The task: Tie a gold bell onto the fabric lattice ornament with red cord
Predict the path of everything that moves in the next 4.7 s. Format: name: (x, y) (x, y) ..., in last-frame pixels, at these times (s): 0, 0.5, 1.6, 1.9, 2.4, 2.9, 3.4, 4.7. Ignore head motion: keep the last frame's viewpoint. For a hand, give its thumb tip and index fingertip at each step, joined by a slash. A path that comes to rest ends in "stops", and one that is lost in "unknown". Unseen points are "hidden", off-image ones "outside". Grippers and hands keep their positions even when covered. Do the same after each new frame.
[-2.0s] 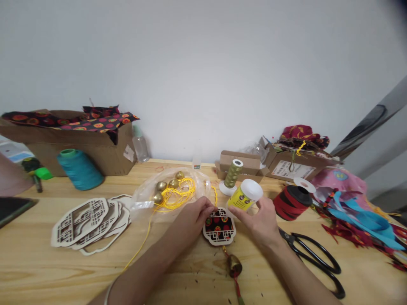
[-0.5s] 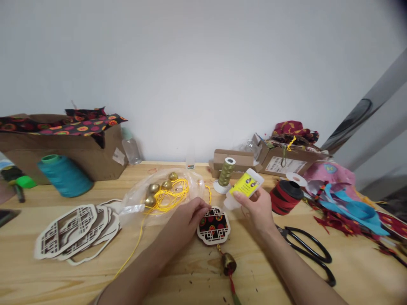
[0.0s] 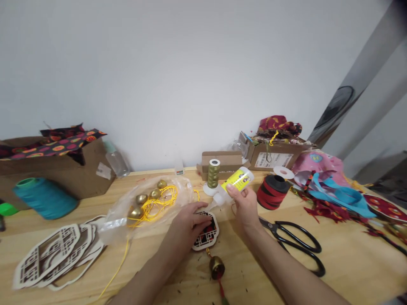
glue bottle with yellow label: (234, 185) (237, 183) (240, 182) (245, 180) (231, 189) (241, 184) (237, 184) (237, 188)
left hand: (208, 220)/(214, 221) (207, 216)/(216, 216) (202, 225)/(211, 218) (198, 220)/(205, 214) (201, 224)/(207, 222) (183, 161)/(186, 167) unknown
right hand: (228, 185)/(229, 184) (231, 182)/(231, 183) (245, 175)/(240, 177) (252, 172)/(239, 176) (241, 181)/(226, 184) (247, 176)/(232, 180) (244, 177)/(228, 180) (243, 179)/(227, 183)

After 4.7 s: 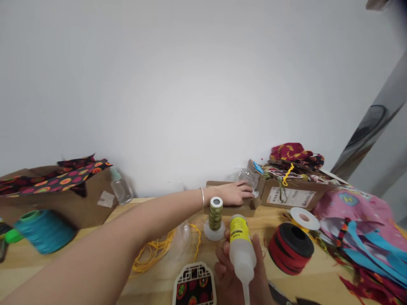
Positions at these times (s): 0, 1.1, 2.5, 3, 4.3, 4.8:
glue bottle with yellow label: (242, 247) (239, 248) (235, 246) (231, 244) (221, 251) (221, 251)
left hand: (241, 204)/(238, 205) (242, 201)/(246, 198) (177, 266)/(182, 256) (162, 261)/(166, 249) (169, 264)/(173, 259) (167, 275)/(175, 258)
right hand: (250, 234)/(230, 236) (253, 238)/(230, 245) (243, 234)/(229, 234) (231, 241)/(226, 236) (220, 249)/(219, 241) (219, 249)/(219, 241)

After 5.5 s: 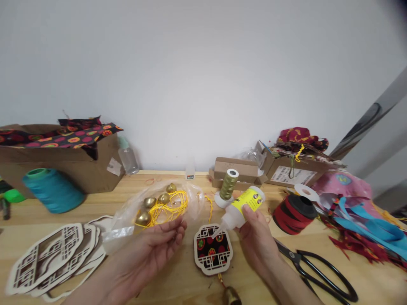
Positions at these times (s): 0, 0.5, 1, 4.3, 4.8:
glue bottle with yellow label: (244, 208) (239, 211) (238, 213) (234, 211) (254, 208)
left hand: (174, 235)/(180, 219) (174, 225)/(176, 229) (182, 231)/(189, 224) unknown
right hand: (243, 206)/(238, 202) (231, 213)/(232, 206) (226, 217)/(233, 212) (223, 213)/(230, 211) (243, 209)/(247, 204)

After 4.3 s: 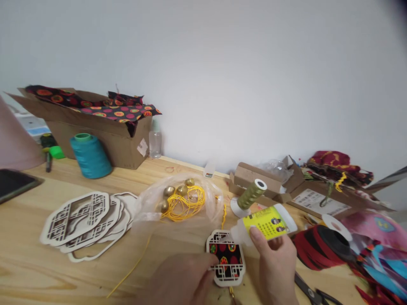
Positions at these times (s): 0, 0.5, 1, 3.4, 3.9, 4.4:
glue bottle with yellow label: (263, 225) (287, 230) (345, 234) (293, 224) (292, 223) (289, 222)
right hand: (251, 225)/(255, 224) (275, 227)/(276, 222) (366, 230)/(349, 221) (306, 220)/(294, 215) (305, 218)/(295, 215) (299, 217)/(290, 213)

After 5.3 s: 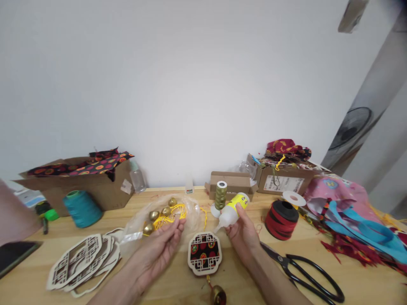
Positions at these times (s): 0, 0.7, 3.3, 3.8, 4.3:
glue bottle with yellow label: (233, 210) (228, 214) (219, 229) (222, 226) (240, 211)
left hand: (176, 225)/(180, 219) (181, 237)/(188, 226) unknown
right hand: (235, 204)/(232, 205) (223, 214)/(224, 212) (203, 240)/(214, 241) (206, 236)/(217, 237) (229, 214)/(235, 212)

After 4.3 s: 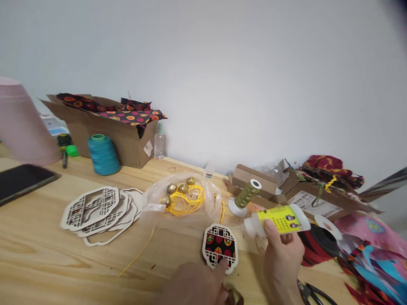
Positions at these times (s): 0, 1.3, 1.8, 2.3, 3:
glue bottle with yellow label: (277, 221) (287, 216) (280, 212) (277, 213) (277, 214)
left hand: (222, 284)/(229, 256) (203, 227)/(207, 203) unknown
right hand: (264, 220)/(268, 218) (282, 212)/(278, 212) (277, 209)/(274, 212) (273, 210)/(271, 212) (272, 210)/(270, 213)

